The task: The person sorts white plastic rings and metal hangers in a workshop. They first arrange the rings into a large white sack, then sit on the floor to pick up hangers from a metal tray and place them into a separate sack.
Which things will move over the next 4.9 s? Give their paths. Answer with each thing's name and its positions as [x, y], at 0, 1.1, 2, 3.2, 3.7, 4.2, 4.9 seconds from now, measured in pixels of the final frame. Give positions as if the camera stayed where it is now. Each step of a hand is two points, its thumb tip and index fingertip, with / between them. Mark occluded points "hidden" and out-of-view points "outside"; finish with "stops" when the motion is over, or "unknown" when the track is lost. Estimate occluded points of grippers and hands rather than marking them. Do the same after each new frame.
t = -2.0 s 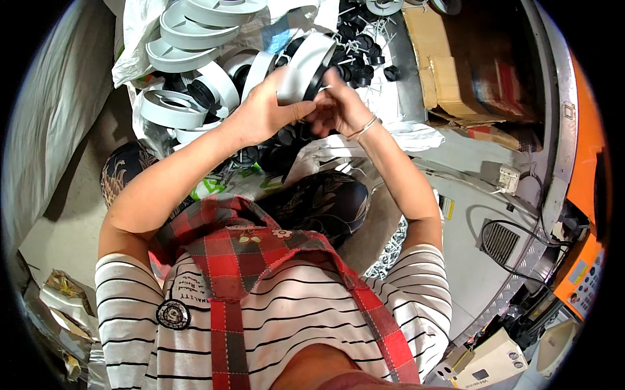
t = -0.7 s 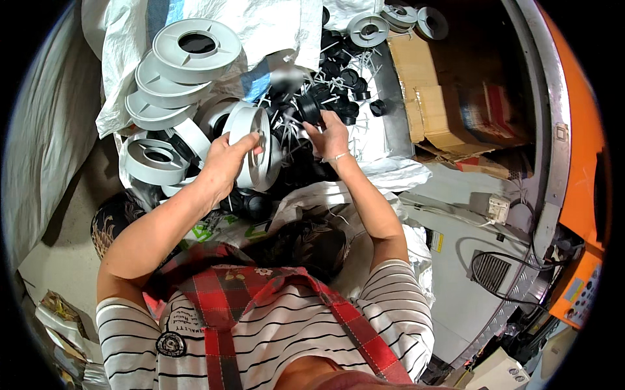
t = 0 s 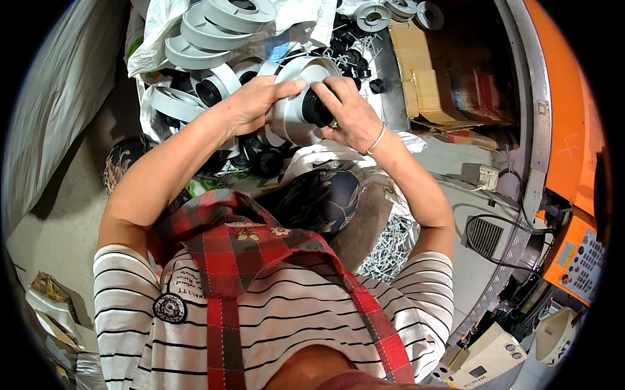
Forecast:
white plastic ring: [305, 99] [294, 57] [254, 7] [303, 82] [333, 86] [437, 126] hidden
stack of white plastic rings: [217, 29] [217, 29] [219, 37] [265, 72] [278, 68] [387, 68] hidden
black plastic cap: [318, 105] hidden outside hidden hidden hidden hidden
left hand: [302, 84]/[308, 90] [297, 86]/[284, 46] [205, 52]/[200, 47] [245, 59]/[238, 74] [260, 58]/[257, 59] [369, 51]/[356, 40] unknown
right hand: [326, 130]/[316, 86] [303, 73]/[312, 48] [283, 26]/[279, 24] [294, 107]/[296, 97] [296, 109]/[305, 100] [381, 102]/[370, 102] unknown

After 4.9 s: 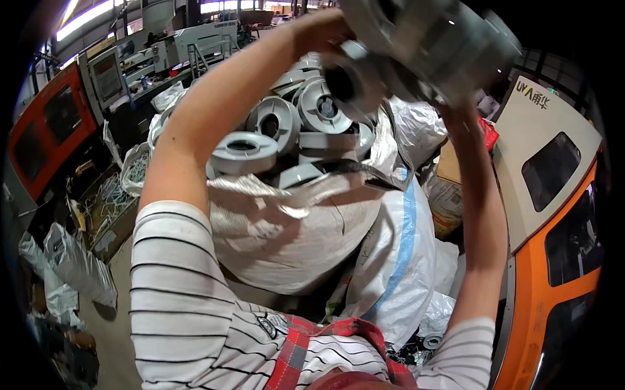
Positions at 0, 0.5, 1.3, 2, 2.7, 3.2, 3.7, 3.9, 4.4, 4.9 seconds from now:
white plastic ring: [478, 54] [322, 56] [313, 61] hidden hidden hidden hidden hidden hidden hidden
stack of white plastic rings: [400, 44] [280, 63] [254, 77] hidden hidden hidden hidden hidden hidden hidden
white plastic ring: [333, 338] [333, 338] [333, 338] [333, 338] [326, 337] [328, 340] [332, 343] [337, 345] [348, 338] [335, 344]
white plastic ring: [372, 377] [372, 377] [372, 377] [372, 377] [368, 377] [369, 376] [359, 368] [363, 354] [355, 351] [338, 370]
left hand: [365, 33]/[369, 34] [233, 58]/[231, 56] [215, 83]/[206, 72] [335, 298]/[341, 290] [326, 343]/[314, 347] [324, 350]/[318, 352] [324, 347]/[323, 343] [330, 350]/[331, 346] [349, 349]/[346, 347] [330, 359]/[327, 348]
right hand: [456, 74]/[447, 70] [340, 68]/[346, 70] [319, 43]/[322, 46] [429, 306]/[427, 311] [370, 378]/[363, 384] [367, 383]/[362, 383] [362, 373]/[363, 375] [367, 359]/[374, 359] [363, 352]/[365, 352] [344, 372]/[347, 372]

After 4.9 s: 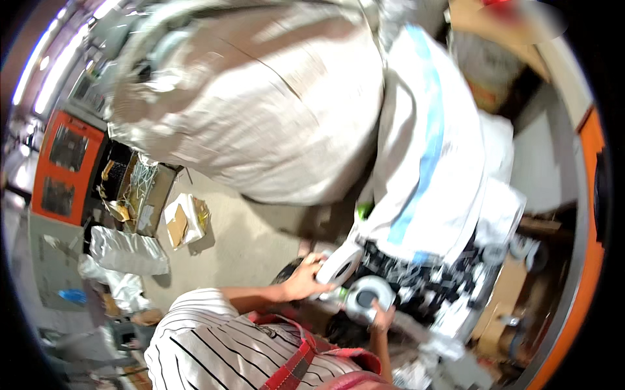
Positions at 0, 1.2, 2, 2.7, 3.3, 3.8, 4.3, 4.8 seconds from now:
white plastic ring: [339, 265] [26, 207] [121, 55] [137, 20] stops
white plastic ring: [369, 297] outside [93, 14] outside outside stops
black sack strap: [189, 10] [189, 10] [189, 10] [189, 10] [189, 10] [189, 10] [189, 10] outside
left hand: [331, 288]/[328, 271] [40, 227]/[37, 232] [115, 70]/[113, 60] [121, 48]/[120, 34] [125, 30]/[122, 19] [105, 57]/[112, 35] [112, 69]/[114, 43] [111, 108]/[101, 101]
right hand: [375, 301]/[381, 299] outside outside outside outside outside outside outside

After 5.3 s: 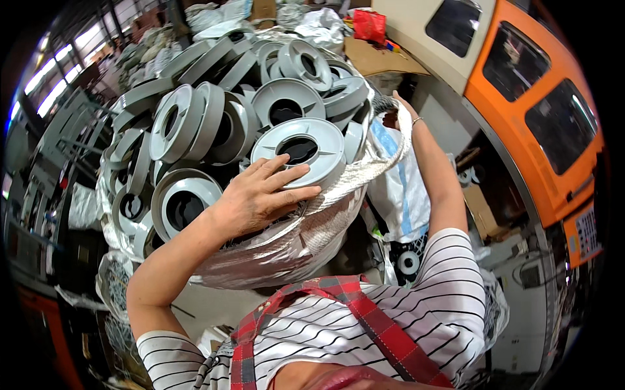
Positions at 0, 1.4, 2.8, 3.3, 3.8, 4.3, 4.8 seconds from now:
black sack strap: [385, 102] outside hidden [70, 245] hidden hidden hidden
left hand: [289, 205]/[314, 191] [255, 258]/[243, 223] [141, 290]/[143, 288] [118, 315]/[121, 316] [131, 356]/[135, 358] [155, 365]/[162, 366] [172, 377]/[175, 378]
right hand: [391, 91]/[382, 106] outside unknown

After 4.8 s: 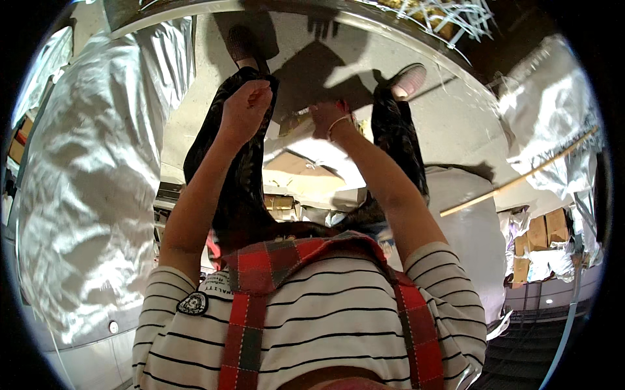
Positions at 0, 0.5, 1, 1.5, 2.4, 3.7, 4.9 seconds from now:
bamboo stick: [522, 177] [522, 177] [522, 177] [521, 162] [493, 266] hidden hidden
low seat padded with sacking and cardboard: [312, 156] [310, 133] [343, 112] [343, 112] [343, 112] hidden hidden
left hand: [269, 96]/[267, 87] [247, 19]/[256, 14] outside [327, 9]/[324, 9] [366, 41]/[359, 35] [384, 78]/[396, 45] [364, 57]/[368, 34]
right hand: [320, 130]/[317, 112] [336, 121]/[332, 106] [371, 100]/[384, 81] [511, 159]/[509, 154] [450, 255]/[441, 251] unknown

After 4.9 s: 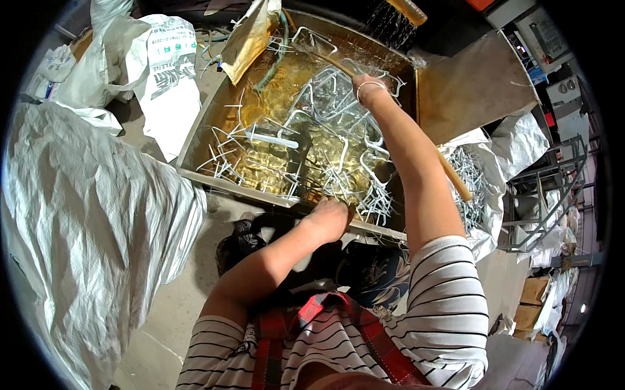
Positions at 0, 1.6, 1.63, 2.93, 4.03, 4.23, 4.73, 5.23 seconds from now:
bamboo stick: [391, 109] [411, 221] [408, 215] [421, 226] [404, 162] [414, 180] [446, 261] [523, 303]
left hand: [340, 225]/[339, 214] [340, 243]/[343, 225] [340, 243]/[342, 225] [334, 233]/[333, 217] [335, 232]/[335, 214] [336, 233]/[337, 214] [320, 214]/[321, 192] [318, 208]/[319, 186]
right hand: [362, 89]/[361, 88] [407, 212]/[404, 209] [404, 207]/[402, 204] [429, 233]/[411, 212] [379, 148]/[379, 146] [396, 169]/[393, 168] [449, 269]/[439, 250] [525, 327]/[528, 309]

